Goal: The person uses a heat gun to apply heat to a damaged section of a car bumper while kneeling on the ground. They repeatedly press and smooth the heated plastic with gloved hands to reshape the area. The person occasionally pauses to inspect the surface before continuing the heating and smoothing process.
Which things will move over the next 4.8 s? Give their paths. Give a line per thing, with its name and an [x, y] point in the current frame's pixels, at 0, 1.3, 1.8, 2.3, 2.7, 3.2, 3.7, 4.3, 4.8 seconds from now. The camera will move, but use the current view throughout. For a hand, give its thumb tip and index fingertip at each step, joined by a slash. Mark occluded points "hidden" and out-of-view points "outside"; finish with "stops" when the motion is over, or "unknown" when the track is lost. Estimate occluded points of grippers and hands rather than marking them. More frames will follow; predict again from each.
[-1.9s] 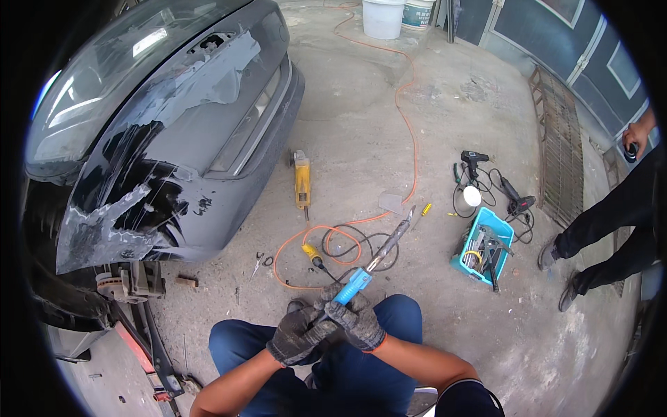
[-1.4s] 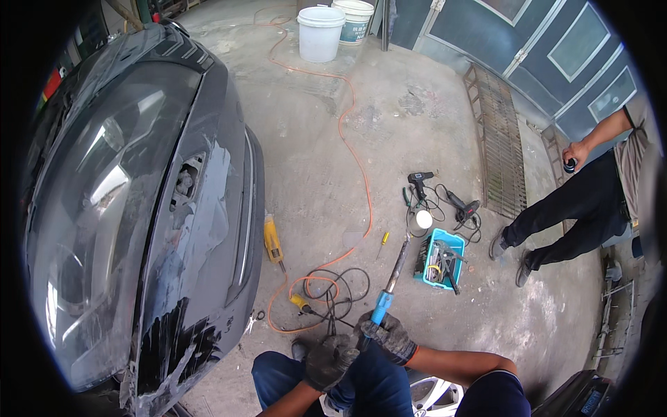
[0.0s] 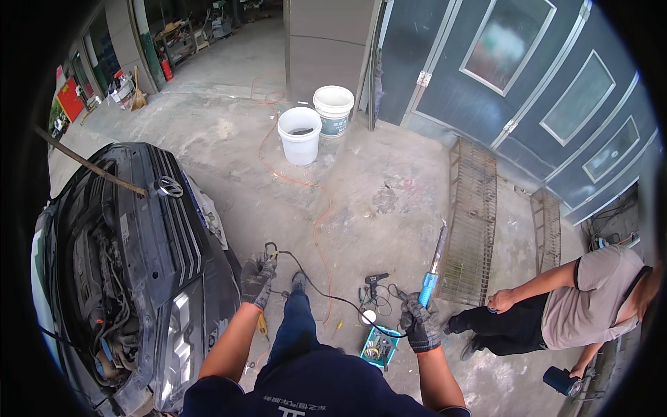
blue-handled soldering iron with black cord: [430, 278] [494, 81] [438, 58] [396, 84] [358, 133] [326, 157] stops
left hand: [272, 262]/[272, 263] [339, 104]/[337, 107] [384, 122]/[383, 125] [384, 131]/[382, 137] [391, 158]/[388, 164] [388, 155]/[385, 161] [373, 149]/[372, 152] [371, 94]/[366, 96] [404, 76]/[395, 73]
right hand: [412, 302]/[413, 299] [489, 92]/[490, 94] [441, 68]/[443, 68] [403, 89]/[401, 87] [365, 131]/[362, 130] [332, 154]/[328, 154] [353, 144]/[346, 145] [361, 104]/[363, 108] [368, 84]/[369, 89]

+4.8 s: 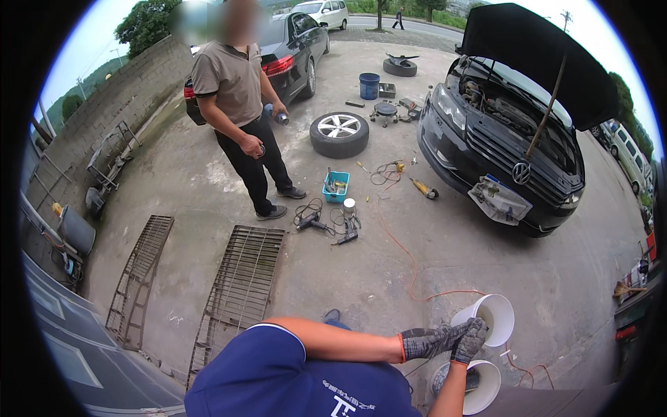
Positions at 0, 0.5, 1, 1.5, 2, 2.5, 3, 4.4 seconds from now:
left hand: [444, 335]/[460, 336] [394, 270]/[405, 267] [384, 258]/[387, 266] [359, 237]/[366, 245] [375, 274]/[381, 274] [386, 278]/[388, 277] [379, 295]/[390, 294] [359, 278]/[367, 280]
right hand: [477, 320]/[469, 323] [435, 273]/[441, 268] [387, 263]/[380, 257] [388, 290]/[377, 276] [364, 288]/[371, 268] [385, 288]/[385, 271] [377, 303]/[371, 294] [367, 279]/[367, 281]

